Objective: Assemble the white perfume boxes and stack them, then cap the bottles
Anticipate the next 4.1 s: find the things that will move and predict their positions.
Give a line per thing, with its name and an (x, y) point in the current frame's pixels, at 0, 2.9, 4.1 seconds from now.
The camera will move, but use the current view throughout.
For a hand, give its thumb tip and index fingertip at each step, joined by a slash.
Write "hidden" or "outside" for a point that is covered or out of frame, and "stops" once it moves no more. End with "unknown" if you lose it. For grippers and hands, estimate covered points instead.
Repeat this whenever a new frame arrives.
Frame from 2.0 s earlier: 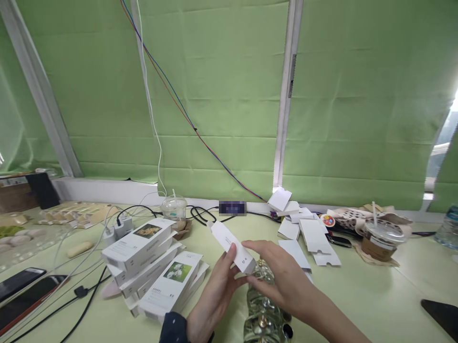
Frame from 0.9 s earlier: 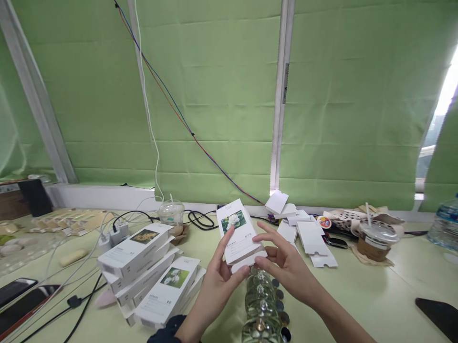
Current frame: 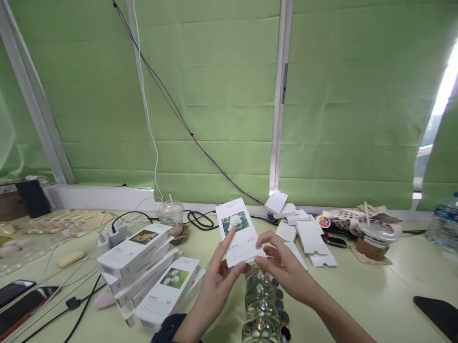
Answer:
white perfume box with white flower on dark green picture: (238, 233) (166, 285) (166, 285)
row of glass perfume bottles: (261, 304) (261, 304) (262, 323)
left hand: (242, 258)/(234, 228) outside/(234, 312) outside/(248, 288)
right hand: (256, 255)/(258, 250) outside/(289, 310) outside/(272, 286)

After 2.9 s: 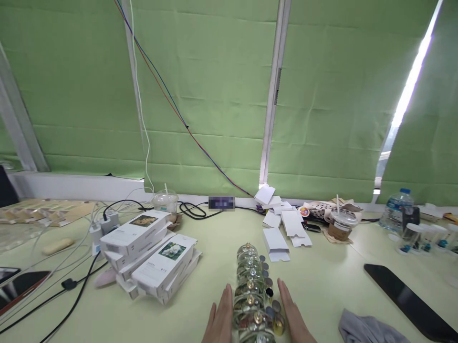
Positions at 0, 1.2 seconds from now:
left hand: outside/(227, 282) outside/(240, 262)
right hand: outside/(272, 279) outside/(259, 261)

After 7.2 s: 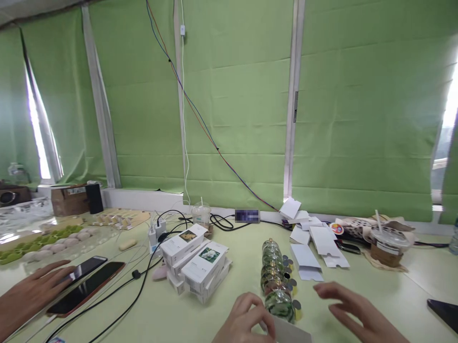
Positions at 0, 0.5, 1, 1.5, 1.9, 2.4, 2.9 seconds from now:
white perfume box with orange flower picture: (288, 333) (289, 335) (289, 334) (289, 332) (287, 329) (286, 330) (266, 333)
folded white cardboard insert: (306, 261) (303, 260) (303, 258) (304, 257) (317, 255) (304, 270) (301, 306)
left hand: outside outside outside outside outside (275, 341)/(285, 341) (264, 328)/outside

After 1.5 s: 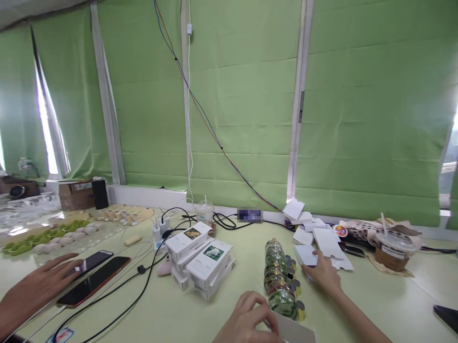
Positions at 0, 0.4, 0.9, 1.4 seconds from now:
white perfume box with orange flower picture: (293, 331) (291, 327) (290, 328) (271, 330)
folded white cardboard insert: (307, 257) (321, 255) (309, 270) (307, 305)
left hand: outside outside (280, 338)/(290, 339) (269, 325)/(277, 342)
right hand: (306, 263)/(314, 254) (318, 254)/(334, 247) (328, 295)/(324, 246) (311, 290)/(297, 279)

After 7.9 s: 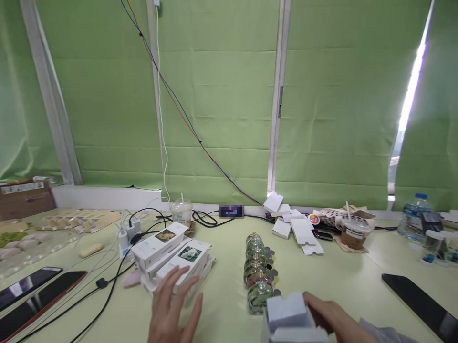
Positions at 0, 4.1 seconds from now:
white perfume box with white flower on dark green picture: (184, 262) (288, 315)
white perfume box with orange flower picture: (297, 334) (299, 273)
right hand: outside/(294, 318) (286, 304)/(290, 300)

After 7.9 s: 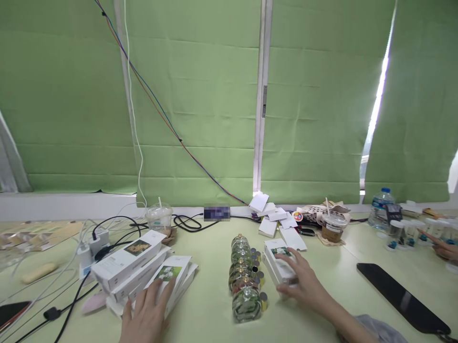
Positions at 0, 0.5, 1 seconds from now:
white cardboard insert with notched flap: (293, 238) (291, 237) (302, 238)
left hand: (150, 314)/(172, 280) (166, 294)/(170, 282) (175, 295)/(179, 276)
right hand: (281, 278)/(278, 255) (295, 235)/(298, 234) (311, 220)/(313, 220)

